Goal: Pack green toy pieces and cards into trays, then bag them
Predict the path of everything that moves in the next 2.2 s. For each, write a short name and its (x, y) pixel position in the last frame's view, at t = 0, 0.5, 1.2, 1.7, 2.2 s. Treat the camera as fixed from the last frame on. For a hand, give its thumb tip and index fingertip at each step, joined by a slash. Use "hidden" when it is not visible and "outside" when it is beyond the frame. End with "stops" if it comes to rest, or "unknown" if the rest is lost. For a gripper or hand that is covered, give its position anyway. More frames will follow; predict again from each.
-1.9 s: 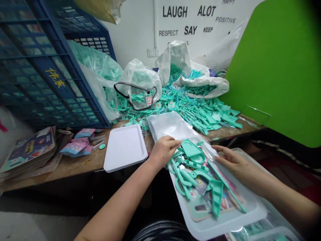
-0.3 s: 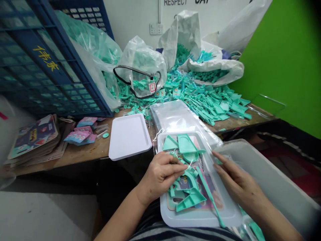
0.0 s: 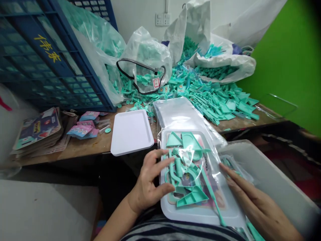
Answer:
white tray filled with green toy pieces: (195, 177) (187, 163) (179, 128) (187, 138) (186, 140)
clear plastic bag: (188, 149) (186, 157) (179, 132) (187, 142) (186, 145)
left hand: (175, 191)/(172, 161) (172, 201)/(160, 157) (162, 143)/(157, 138) (170, 163)/(174, 163) (155, 157)/(154, 146)
right hand: (228, 183)/(218, 165) (224, 191)/(214, 171) (203, 163)/(194, 151) (205, 151)/(199, 154) (204, 154)/(199, 154)

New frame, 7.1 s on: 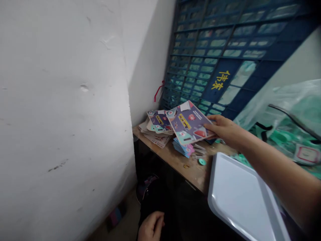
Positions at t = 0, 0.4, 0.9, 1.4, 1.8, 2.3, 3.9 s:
purple printed card: (189, 123) (244, 191) (250, 200) (246, 202) stops
pink and blue packet: hidden hidden hidden hidden (186, 143) (196, 144) (248, 192)
left hand: (163, 218)/(165, 217) (233, 237)/(219, 197) (237, 226)/(242, 210) (234, 220)/(231, 199) (193, 202)/(195, 195) (188, 191)/(190, 189) (185, 145)/(174, 136)
right hand: (203, 124)/(201, 121) (290, 211)/(273, 193) (295, 238)/(274, 212) (262, 203)/(248, 197) (189, 147)/(194, 150) (198, 147)/(205, 153) (205, 135)/(204, 140)

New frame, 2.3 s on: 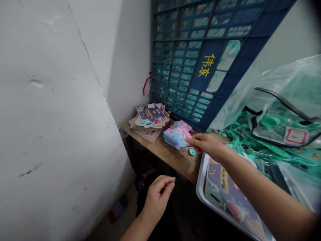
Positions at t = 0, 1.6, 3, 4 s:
pink and blue packet: (182, 136) (233, 180) stops
pink and blue packet: (172, 137) (174, 135) (251, 212) (253, 197)
left hand: (173, 183)/(177, 181) (173, 138)/(163, 130) (253, 216)/(237, 194) (260, 239)/(254, 225)
right hand: (184, 139)/(191, 144) (195, 127)/(194, 131) outside outside

